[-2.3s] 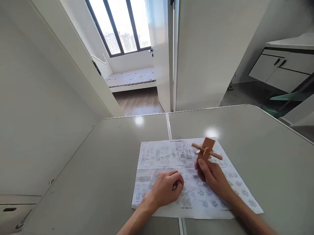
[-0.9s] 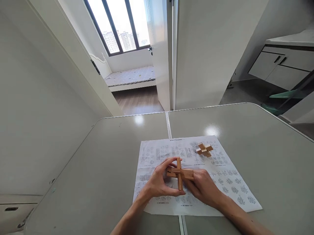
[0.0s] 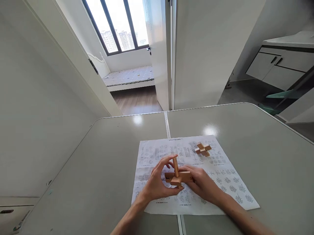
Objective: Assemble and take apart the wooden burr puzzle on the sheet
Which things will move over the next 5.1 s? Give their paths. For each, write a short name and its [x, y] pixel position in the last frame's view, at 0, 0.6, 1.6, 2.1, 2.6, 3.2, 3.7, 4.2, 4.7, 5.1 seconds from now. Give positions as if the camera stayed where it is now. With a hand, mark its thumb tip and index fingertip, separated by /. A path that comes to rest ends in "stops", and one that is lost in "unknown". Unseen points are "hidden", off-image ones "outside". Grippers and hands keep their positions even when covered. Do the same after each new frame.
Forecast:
notched wooden puzzle slat: [176, 181] [178, 176] [177, 177] [177, 177] [176, 173] [176, 174] [175, 175] [175, 175] [174, 170] [176, 171]
wooden puzzle slat with C-shaped cutout: [179, 177] [177, 173] [176, 173] [176, 172] [175, 168] [174, 169] [174, 169] [174, 169] [175, 170] [176, 172]
left hand: [179, 188]/[176, 158] [181, 192]/[174, 158] [183, 194]/[174, 156] [183, 193]/[174, 156] [183, 191]/[174, 154] [183, 190]/[175, 157] [182, 190]/[174, 158] [182, 189]/[174, 158] [182, 187]/[175, 154] [186, 192]/[176, 155]
right hand: [182, 178]/[174, 173] [184, 171]/[180, 170] [185, 174]/[181, 171] [186, 174]/[181, 171] [184, 171]/[181, 171] [183, 172]/[181, 172] [183, 173]/[180, 173] [183, 172]/[180, 173] [188, 164]/[186, 168] [184, 166]/[189, 178]

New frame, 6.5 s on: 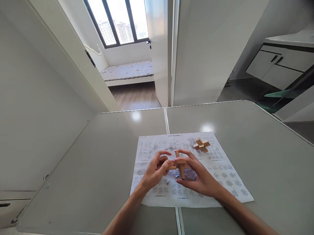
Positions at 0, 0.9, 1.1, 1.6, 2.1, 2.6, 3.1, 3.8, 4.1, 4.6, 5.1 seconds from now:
notched wooden puzzle slat: [181, 164] [178, 164] [177, 166] [184, 173] stops
wooden puzzle slat with C-shaped cutout: [173, 165] [166, 149] [169, 151] [175, 159] [179, 168] [179, 169] [181, 167] [182, 167] [179, 163] [179, 176] [180, 179]
slotted wooden puzzle slat: [180, 166] [167, 149] [170, 151] [176, 160] [183, 169] [189, 170] [194, 166] [196, 165] [205, 157] [184, 161] [180, 162]
left hand: [170, 160]/[172, 157] [159, 150]/[161, 150] [161, 151]/[163, 152] [166, 157]/[168, 158] [172, 164]/[173, 162] [174, 165]/[175, 164] [174, 164]/[174, 164] [173, 164]/[173, 165] [169, 161]/[169, 163] [173, 165]/[174, 171] [171, 165]/[172, 164]
right hand: [177, 182]/[174, 162] [178, 168]/[176, 163] [177, 169]/[175, 165] [178, 167]/[178, 167] [191, 160]/[177, 160] [192, 161]/[181, 159] [192, 159]/[185, 160] [193, 157]/[187, 160] [202, 150]/[195, 154] [182, 159]/[181, 159] [183, 159]/[179, 158]

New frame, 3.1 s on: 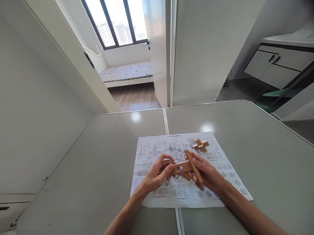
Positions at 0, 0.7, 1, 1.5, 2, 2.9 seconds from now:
notched wooden puzzle slat: [185, 176] [185, 176] [185, 176] [185, 176] [185, 176] [168, 154]
wooden puzzle slat with C-shaped cutout: [181, 168] [181, 167] [178, 163] [179, 176] [180, 180] [170, 160]
slotted wooden puzzle slat: [194, 166] [196, 165] [205, 157] [183, 161] [180, 162] [168, 148]
left hand: [173, 165]/[173, 164] [173, 165]/[173, 166] [168, 162]/[169, 163] [173, 166]/[174, 171] [170, 165]/[172, 164] [171, 162]/[169, 152]
right hand: [191, 159]/[185, 160] [192, 157]/[186, 160] [201, 150]/[194, 154] [181, 160]/[180, 159] [182, 160]/[179, 159] [187, 156]/[185, 152]

